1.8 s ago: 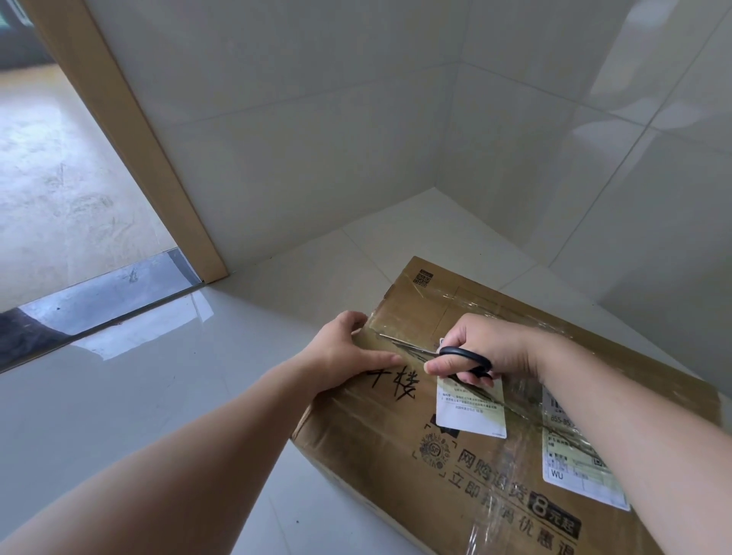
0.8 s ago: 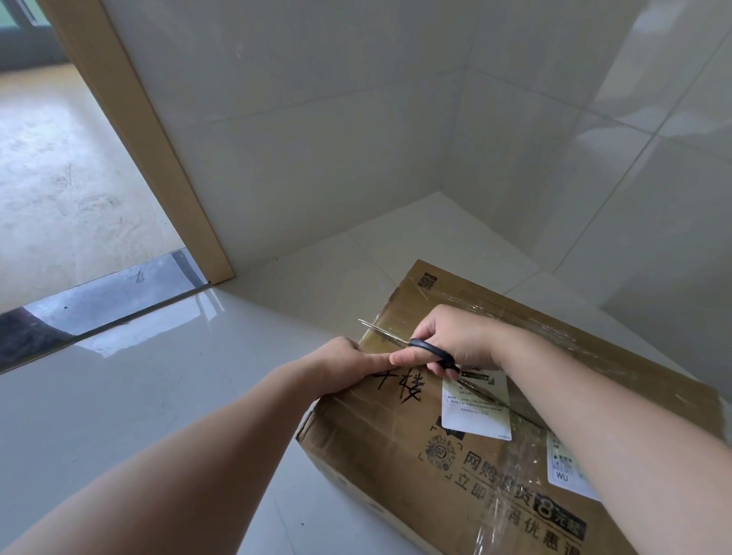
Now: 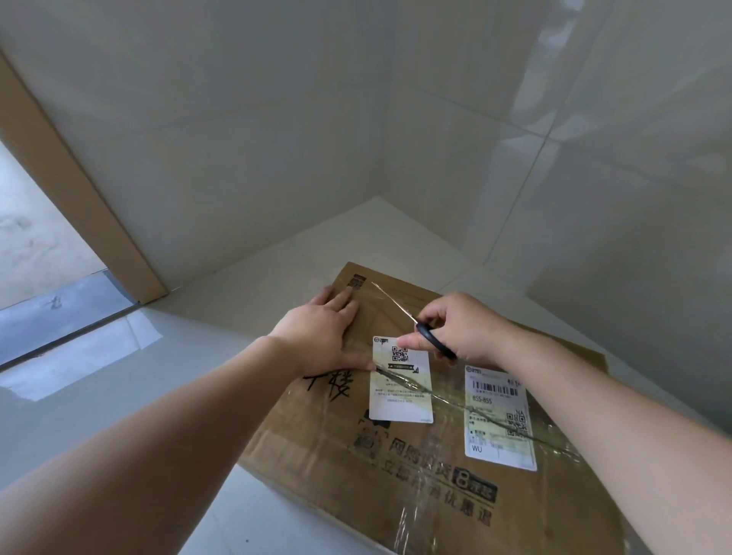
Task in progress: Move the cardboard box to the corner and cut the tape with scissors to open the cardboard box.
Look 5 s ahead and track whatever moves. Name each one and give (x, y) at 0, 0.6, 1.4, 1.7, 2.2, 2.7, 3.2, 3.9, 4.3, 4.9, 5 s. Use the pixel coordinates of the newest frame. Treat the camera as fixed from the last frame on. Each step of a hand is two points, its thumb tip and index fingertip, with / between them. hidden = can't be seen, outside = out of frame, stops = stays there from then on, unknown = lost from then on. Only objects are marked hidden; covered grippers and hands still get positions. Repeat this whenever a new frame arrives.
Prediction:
brown cardboard box: (440, 406) (451, 376) (406, 322) (403, 335) (376, 345) (388, 336) (397, 332) (398, 334) (396, 331) (399, 315) (402, 316)
black-handled scissors: (419, 325) (442, 316) (436, 319) (442, 333) (417, 321) (432, 315) (482, 331) (490, 349) (525, 389) (536, 438) (541, 448)
left hand: (378, 365)/(359, 293) (394, 334)/(346, 331) (372, 333)/(309, 272) (387, 344)/(296, 297) (383, 449)/(373, 349) (426, 429)/(402, 334) (407, 337)/(415, 336) (424, 340)/(387, 343) (433, 309)/(401, 333) (483, 306)/(450, 325) (480, 302)/(450, 325)
right hand: (392, 340)/(421, 344) (416, 329)/(449, 333) (414, 336)/(453, 337) (431, 338)/(458, 329) (399, 341)/(423, 313) (414, 331)/(433, 306) (460, 349)/(480, 331) (472, 363)/(486, 341) (522, 399)/(521, 377) (534, 449)/(547, 449) (541, 461)/(549, 457)

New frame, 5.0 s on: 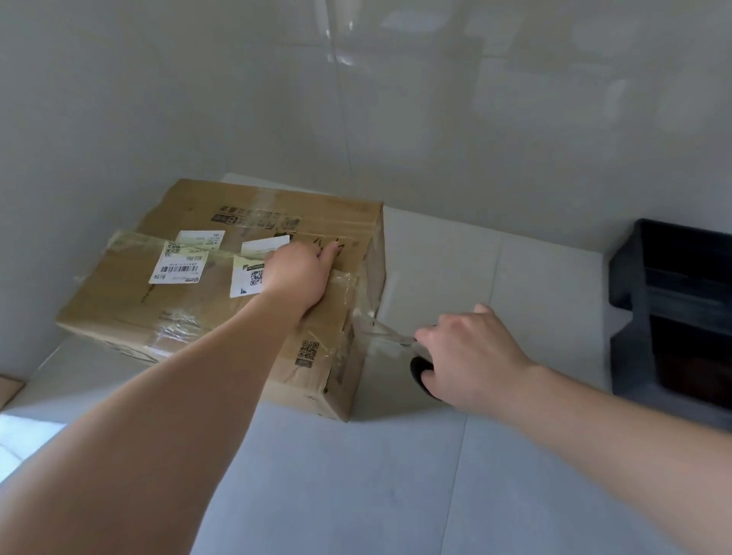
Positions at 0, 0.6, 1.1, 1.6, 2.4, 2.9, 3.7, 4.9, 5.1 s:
black-handled scissors: (413, 344) (410, 370) (413, 369) (415, 367) (407, 362) (406, 358) (412, 345) (409, 326) (410, 326)
left hand: (330, 240)/(314, 274) (366, 236)/(331, 256) (373, 264)/(349, 253) (374, 266)/(348, 256) (376, 264)/(349, 256) (376, 265)/(349, 255) (375, 264)/(348, 256) (370, 248)/(347, 266) (354, 243)/(343, 262)
right hand: (414, 356)/(424, 348) (429, 396)/(447, 393) (434, 397)/(454, 394) (435, 397)/(454, 394) (448, 405)/(448, 390) (447, 415)/(441, 385) (438, 385)/(446, 364) (419, 336)/(429, 337) (418, 335)/(430, 335)

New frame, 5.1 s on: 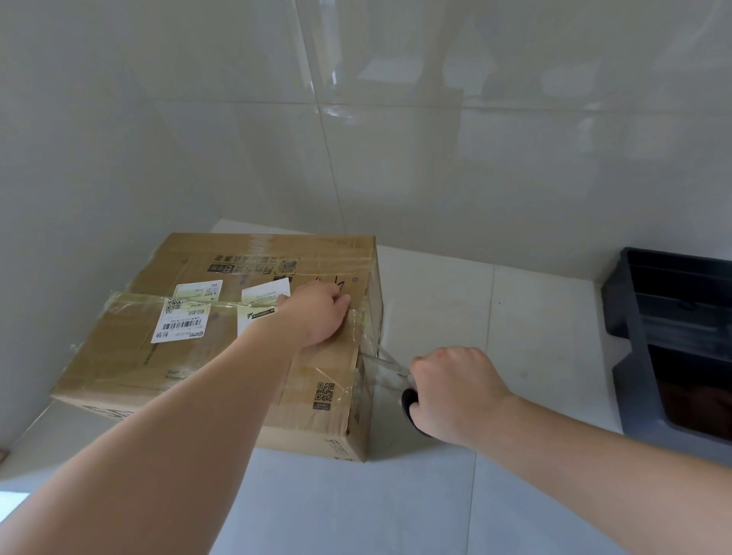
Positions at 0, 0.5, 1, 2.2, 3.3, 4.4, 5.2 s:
brown cardboard box: (229, 338) (228, 337) (229, 336) (243, 335) (247, 370) (236, 369) (229, 361)
black-handled scissors: (405, 375) (409, 371) (413, 348) (408, 308) (377, 356) (402, 381) (391, 407)
left hand: (344, 290)/(335, 310) (343, 291)/(333, 308) (345, 294)/(335, 311) (347, 302)/(342, 320) (341, 335)/(325, 361) (328, 374)/(319, 357) (309, 337)/(284, 332)
right hand: (414, 385)/(426, 383) (419, 381)/(428, 379) (424, 358)/(431, 358) (425, 296)/(407, 299) (386, 364)/(383, 349) (412, 386)/(423, 378) (384, 430)/(424, 425)

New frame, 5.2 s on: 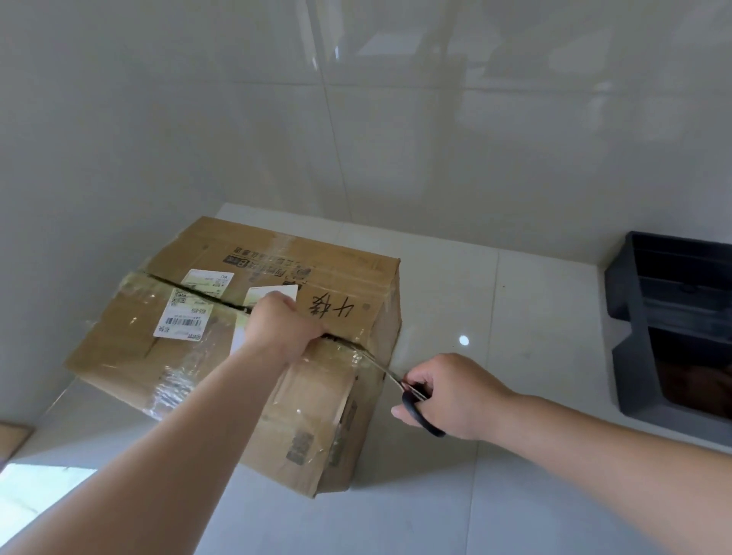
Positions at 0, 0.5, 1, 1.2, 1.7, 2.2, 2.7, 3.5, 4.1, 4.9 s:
brown cardboard box: (246, 343) (252, 338) (250, 332) (249, 331) (251, 329) (258, 332) (258, 341) (258, 345) (256, 344) (279, 333)
black-handled scissors: (403, 387) (421, 363) (407, 347) (416, 343) (427, 331) (424, 287) (434, 258) (392, 232) (390, 258) (479, 283)
left hand: (322, 320)/(298, 316) (335, 321)/(326, 304) (328, 307)/(322, 302) (330, 291)/(322, 301) (337, 276)/(342, 275) (338, 293)/(347, 287) (343, 261)/(340, 230) (358, 299)/(332, 255) (345, 273)/(341, 309) (345, 249)/(373, 280)
right hand: (396, 407)/(434, 403) (433, 378)/(444, 380) (435, 368)/(428, 374) (442, 362)/(434, 370) (438, 343)/(445, 344) (443, 299)/(444, 306) (424, 268)/(443, 266) (390, 245)/(399, 247) (394, 276)/(398, 271) (488, 287)/(490, 297)

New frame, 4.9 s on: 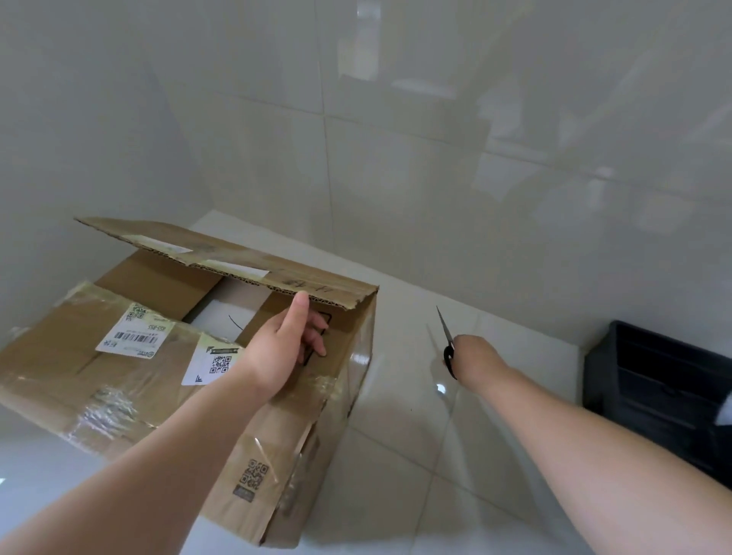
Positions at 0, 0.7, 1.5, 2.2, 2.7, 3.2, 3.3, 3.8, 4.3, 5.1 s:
brown cardboard box: (200, 372) (223, 361) (215, 372) (209, 353) (200, 350) (202, 378) (210, 377) (220, 371) (198, 395) (189, 411)
black-handled scissors: (448, 346) (506, 385) (486, 402) stops
left hand: (298, 288)/(326, 327) (304, 285)/(341, 335) (309, 279)/(335, 338) (300, 369)/(283, 362) (204, 467)/(153, 444) (102, 551)/(124, 441) (120, 538)/(150, 432) (187, 516)/(173, 462) outside/(161, 516) (108, 418)/(135, 391)
right hand: (457, 351)/(458, 363) (511, 400)/(513, 389) (395, 328)/(396, 338) (337, 255)/(327, 205) (320, 255)/(319, 196) (305, 273)/(319, 253) (305, 272)/(316, 269) (301, 270)/(313, 278) (290, 277)/(307, 279) (181, 388)/(232, 387)

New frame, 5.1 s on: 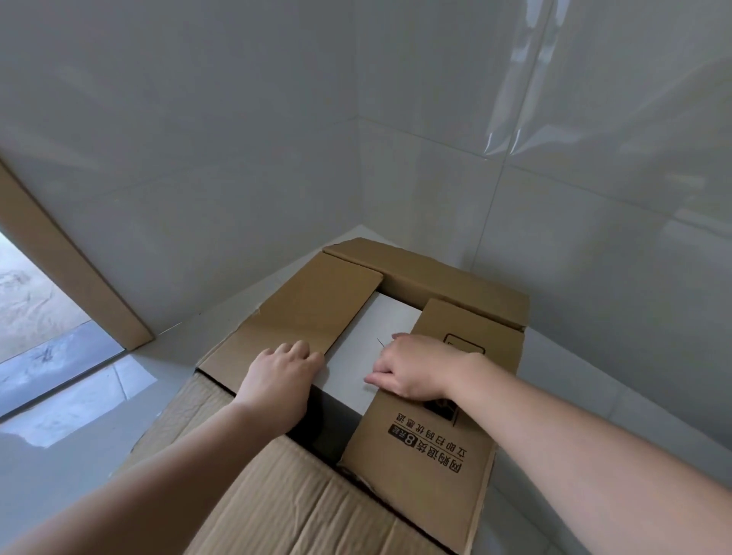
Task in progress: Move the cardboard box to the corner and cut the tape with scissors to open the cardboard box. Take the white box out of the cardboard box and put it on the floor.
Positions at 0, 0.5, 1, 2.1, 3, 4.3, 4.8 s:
brown cardboard box: (360, 395) (336, 394) (340, 391) (347, 408) (474, 469) (485, 474) (485, 474)
white box with a pen mark: (368, 349) (368, 349) (368, 349) (368, 349) (368, 349) (479, 441) (483, 438)
left hand: (303, 379)/(320, 365) (235, 295)/(246, 269) (238, 308)/(227, 261) (256, 333)/(252, 331) (357, 385)/(364, 348) (429, 384)/(413, 393) (456, 433)/(401, 367)
right hand: (362, 374)/(399, 387) (437, 365)/(473, 356) (482, 433)/(520, 425) (513, 419)/(533, 357) (709, 524)/(709, 482) (569, 444)/(559, 471) (539, 475)/(602, 474)

